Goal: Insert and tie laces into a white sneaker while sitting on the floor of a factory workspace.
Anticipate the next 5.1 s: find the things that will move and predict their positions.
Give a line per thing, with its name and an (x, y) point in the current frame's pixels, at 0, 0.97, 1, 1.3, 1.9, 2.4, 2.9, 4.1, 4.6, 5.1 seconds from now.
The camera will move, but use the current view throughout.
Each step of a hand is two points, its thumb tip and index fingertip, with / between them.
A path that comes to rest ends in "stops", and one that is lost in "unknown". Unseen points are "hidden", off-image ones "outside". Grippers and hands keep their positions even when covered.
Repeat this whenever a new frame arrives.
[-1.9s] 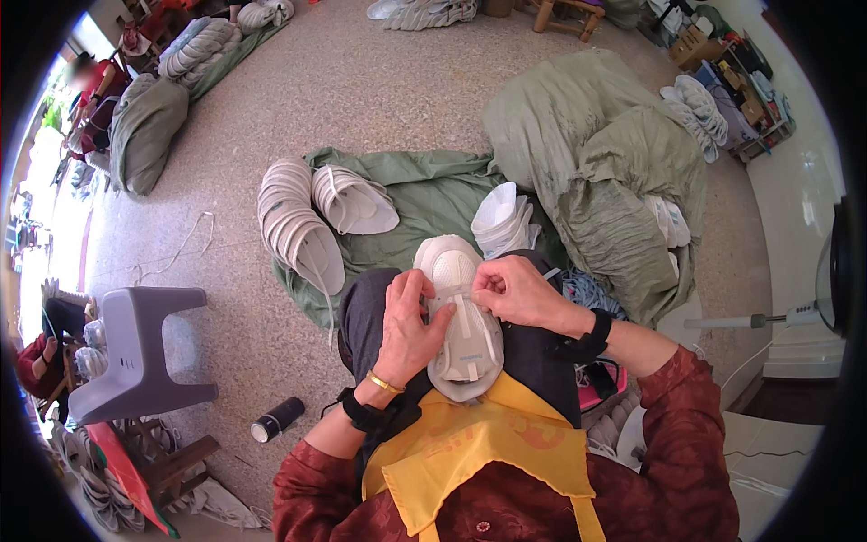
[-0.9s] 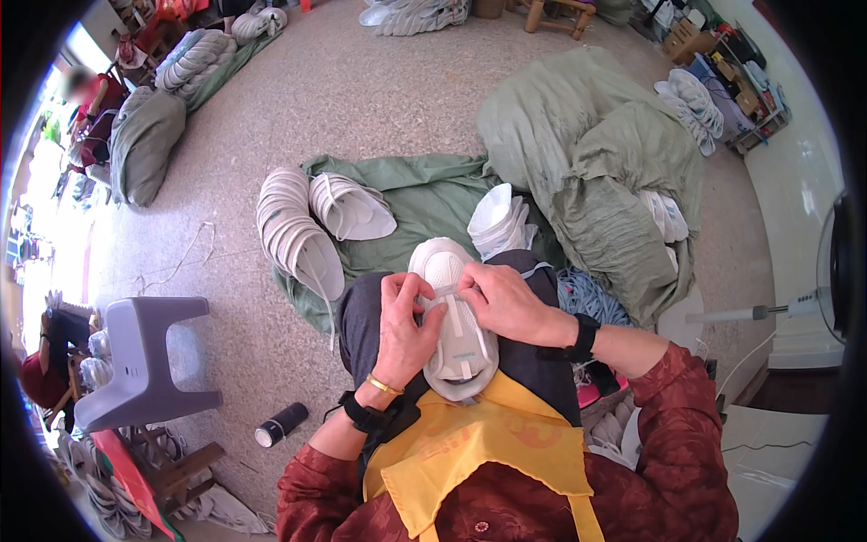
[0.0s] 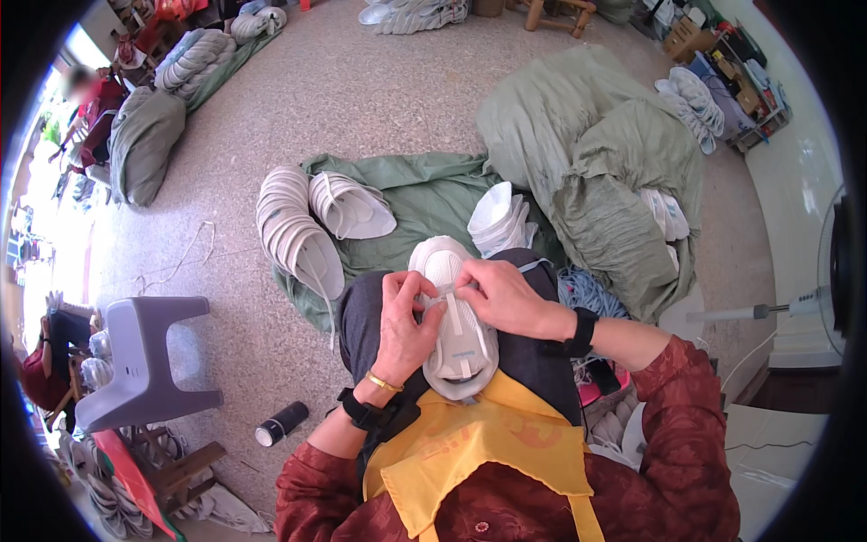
left hand: (438, 306)/(430, 290) (367, 308)/(362, 309) (348, 313)/(343, 316) (342, 345)/(339, 341) (359, 341)/(353, 336) (341, 334)/(338, 332) (344, 338)/(340, 332) (161, 361)/(161, 361) (139, 379)/(139, 378) (124, 399)/(124, 399)
right hand: (460, 291)/(466, 286) (486, 296)/(484, 285) (489, 296)/(487, 285) (501, 282)/(499, 272) (550, 268)/(548, 260) (589, 252)/(588, 246) (605, 246)/(597, 238) (661, 249)/(656, 240) (716, 249)/(710, 240) (743, 257)/(738, 252)

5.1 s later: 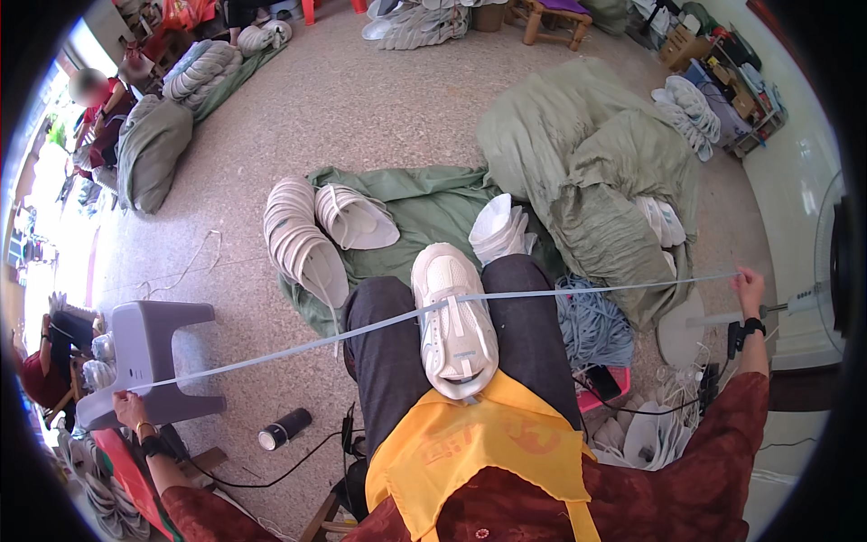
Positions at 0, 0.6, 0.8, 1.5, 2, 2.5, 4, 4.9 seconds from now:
left hand: (124, 389)/(124, 389) (135, 376)/(135, 378) (144, 365)/(144, 366) (390, 377)/(387, 379) (422, 319)/(416, 317) (423, 317)/(417, 316) (433, 299)/(434, 294) (433, 296)/(423, 294)
right hand: (740, 269)/(736, 263) (727, 308)/(728, 308) (716, 292)/(718, 296) (527, 320)/(518, 322) (486, 284)/(478, 265) (486, 282)/(479, 270) (482, 286)/(479, 282) (476, 287)/(484, 282)

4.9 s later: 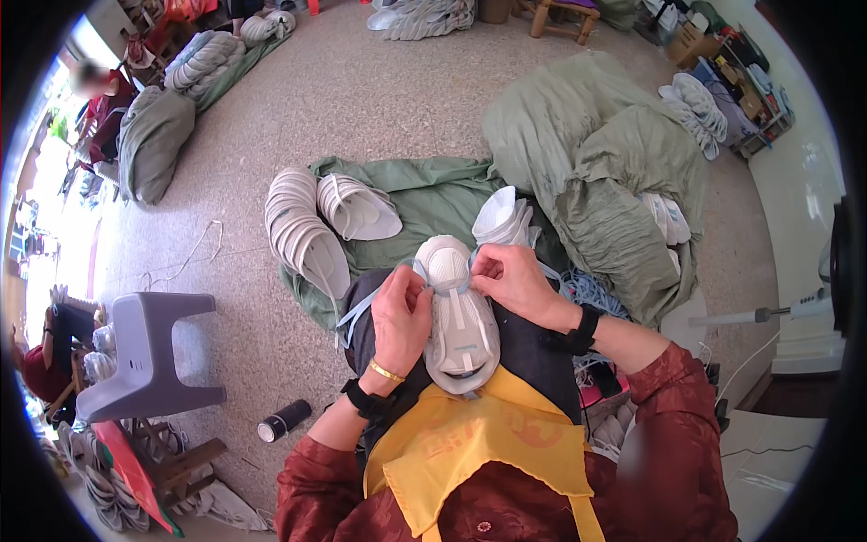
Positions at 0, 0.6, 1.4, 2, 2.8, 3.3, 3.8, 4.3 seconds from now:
light blue shoelace: (448, 289) (451, 290) (454, 290) (367, 312) (370, 305) (374, 297) (457, 297) (457, 294)
left hand: (427, 291)/(416, 289) (449, 303)/(429, 291) (466, 298)/(437, 276) (473, 288)/(443, 266) (474, 290)/(444, 264) (466, 295)/(433, 270) (465, 301)/(441, 280) (463, 301)/(437, 283)
right hand: (472, 280)/(479, 275) (474, 305)/(475, 279) (477, 298)/(475, 287) (486, 290)/(480, 280) (493, 291)/(484, 283) (479, 294)/(480, 279) (486, 295)/(481, 282) (486, 291)/(482, 283)

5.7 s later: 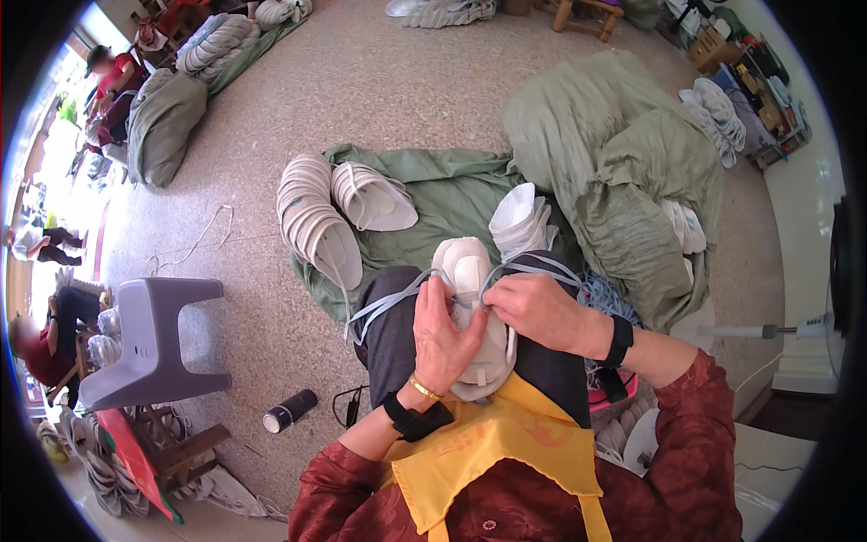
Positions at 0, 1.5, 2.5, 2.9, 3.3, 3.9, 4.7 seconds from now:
light blue shoelace: (473, 302) (459, 298) (461, 305) (461, 302) (473, 301) (488, 307) (503, 308)
left hand: (477, 309)/(452, 296) (447, 315)/(443, 293) (447, 316)/(451, 297) (453, 307)/(449, 300) (451, 312)/(448, 300) (492, 355)/(501, 345) (499, 328)/(499, 332)
right hand: (499, 311)/(497, 304) (467, 303)/(473, 287) (469, 312)/(473, 306) (477, 312)/(477, 304) (489, 338)/(497, 335) (544, 372)/(552, 363) (513, 288)/(499, 283)

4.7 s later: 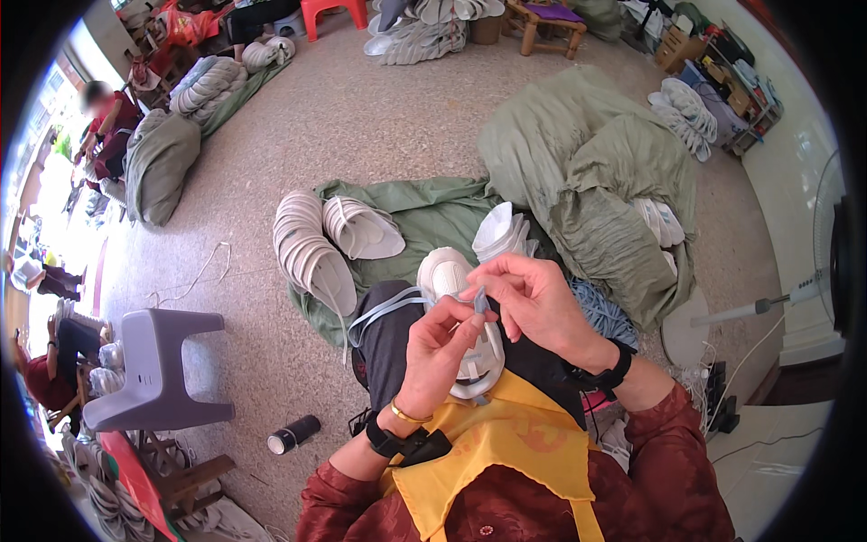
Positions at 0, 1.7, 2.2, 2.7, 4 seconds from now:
light blue shoelace: (480, 301) (517, 251) (512, 210) (661, 268) (435, 324)
left hand: (479, 321)/(480, 324) (467, 310)/(451, 282) (449, 291)/(450, 278) (438, 328)/(425, 324) (286, 390)/(282, 396)

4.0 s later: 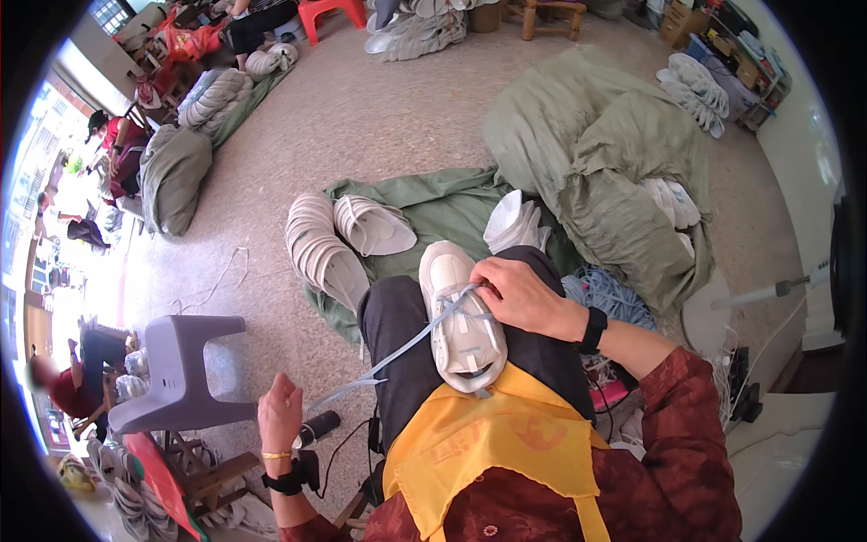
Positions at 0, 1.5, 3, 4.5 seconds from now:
light blue shoelace: (440, 318) (472, 295) (475, 292) (465, 297)
left hand: (300, 387)/(296, 392) (458, 295)/(447, 287) (458, 291)/(453, 285) (445, 303)/(438, 299)

